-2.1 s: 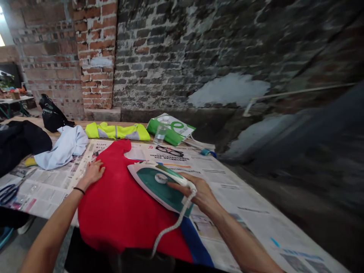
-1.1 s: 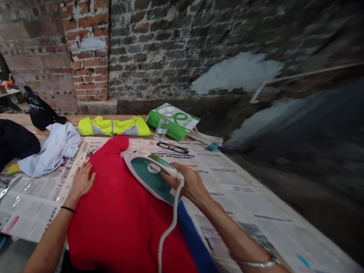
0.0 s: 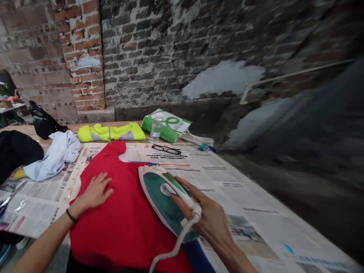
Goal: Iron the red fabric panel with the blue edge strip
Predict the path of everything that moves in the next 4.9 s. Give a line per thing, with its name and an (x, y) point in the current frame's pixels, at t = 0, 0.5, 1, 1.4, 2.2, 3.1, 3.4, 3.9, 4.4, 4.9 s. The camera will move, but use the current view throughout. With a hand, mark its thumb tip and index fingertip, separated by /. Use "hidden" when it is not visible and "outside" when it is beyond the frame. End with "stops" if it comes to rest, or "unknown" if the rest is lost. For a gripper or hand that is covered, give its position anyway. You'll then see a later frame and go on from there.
green and white steam iron: (169, 201) (138, 183) (145, 230) (105, 190) (126, 249) (139, 175) (153, 215) (140, 195) (157, 191) (173, 246)
left hand: (109, 187)/(109, 177) (102, 200)/(98, 187) (89, 189)/(83, 178) (76, 184)/(73, 175) (62, 181)/(69, 172) (130, 238)/(125, 209) stops
right hand: (175, 194)/(174, 180) (142, 178)/(141, 166) (153, 226)/(147, 205) (109, 185)/(108, 170) (136, 247)/(120, 222) (144, 172)/(146, 159) (159, 205)/(157, 185) (143, 189)/(144, 173) (160, 183)/(164, 170) (180, 230)/(180, 208)

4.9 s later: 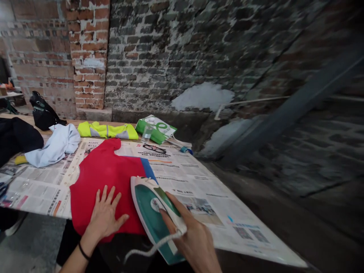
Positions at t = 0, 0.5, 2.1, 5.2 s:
green and white steam iron: (158, 217) (130, 171) hidden (129, 210)
left hand: (127, 216)/(121, 194) (124, 214)/(120, 193) (130, 217)/(120, 194) (88, 198)/(84, 185)
right hand: (164, 204)/(165, 190) (133, 165)/(136, 156) unknown

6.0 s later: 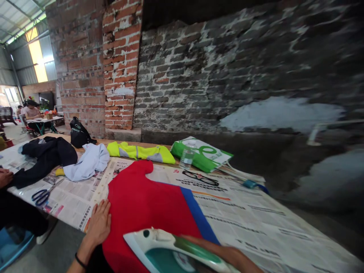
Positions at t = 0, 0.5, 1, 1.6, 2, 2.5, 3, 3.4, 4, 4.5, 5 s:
green and white steam iron: (176, 256) (145, 246) (211, 241) (172, 191) (195, 249) (163, 192) (195, 258) (180, 200) (191, 258) (174, 220) (190, 204)
left hand: (108, 214)/(111, 203) (105, 210)/(110, 201) (105, 209)/(111, 203) (144, 235)/(140, 214) (146, 236)/(141, 215) (145, 236)/(140, 214) (146, 237)/(140, 214) (145, 236)/(140, 214) (145, 236)/(140, 214) (142, 233)/(139, 213) (146, 237)/(140, 215)
right hand: (184, 255)/(168, 237) (156, 246)/(150, 241) (216, 230)/(212, 218) (176, 186)/(176, 180) (203, 237)/(196, 224) (166, 188)/(165, 182) (209, 254)/(200, 238) (186, 196)/(187, 190) (202, 251)/(194, 238) (181, 219)/(176, 196) (197, 201)/(199, 186)

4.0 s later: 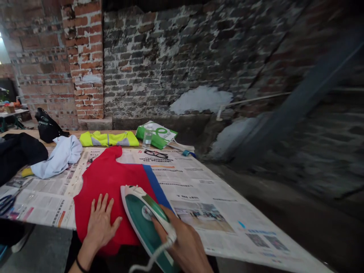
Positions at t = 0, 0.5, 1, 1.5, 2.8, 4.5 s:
green and white steam iron: (149, 223) (137, 196) (149, 180) (158, 224) (136, 215) (108, 222)
left hand: (117, 217)/(113, 199) (115, 214)/(111, 198) (118, 217)/(113, 199) (119, 217)/(114, 200) (87, 208)/(88, 196) (76, 193)/(83, 190)
right hand: (155, 215)/(151, 207) (142, 194)/(138, 176) (153, 176)/(154, 164) (165, 216)/(161, 196) (141, 207)/(134, 190) (118, 217)/(118, 216)

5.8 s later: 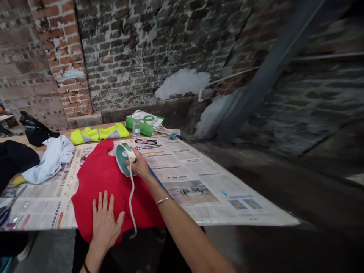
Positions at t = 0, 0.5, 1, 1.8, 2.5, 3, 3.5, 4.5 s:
green and white steam iron: (125, 159) (139, 193) (125, 176) (137, 169) (133, 169) (138, 203) (121, 174) (146, 207)
right hand: (127, 161)/(130, 148) (143, 199)/(144, 179) (127, 180)/(128, 163) (139, 171)/(144, 158) (136, 171)/(139, 158) (143, 205)/(142, 185) (125, 177)/(125, 163) (150, 210)/(149, 192)

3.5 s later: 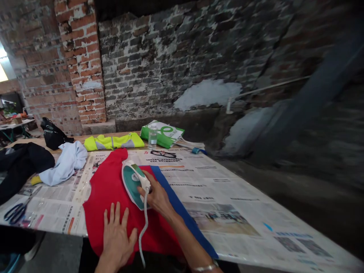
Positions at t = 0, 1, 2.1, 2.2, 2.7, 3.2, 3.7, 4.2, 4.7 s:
green and white steam iron: (136, 184) (164, 225) (141, 224) (156, 221) (150, 196) (117, 197) (114, 208) (164, 206) hidden
left hand: (133, 227)/(128, 208) (126, 223)/(124, 207) (96, 207)/(98, 198) (96, 207)/(98, 198) (97, 208)/(99, 198) (97, 207)/(98, 197) (94, 206)/(98, 196) stops
right hand: (140, 187)/(140, 172) (169, 228)/(167, 208) (147, 224)/(146, 203) (160, 223)/(162, 202) (153, 199)/(155, 182) (119, 198)/(118, 182) (121, 210)/(117, 190) (170, 206)/(173, 189) unknown

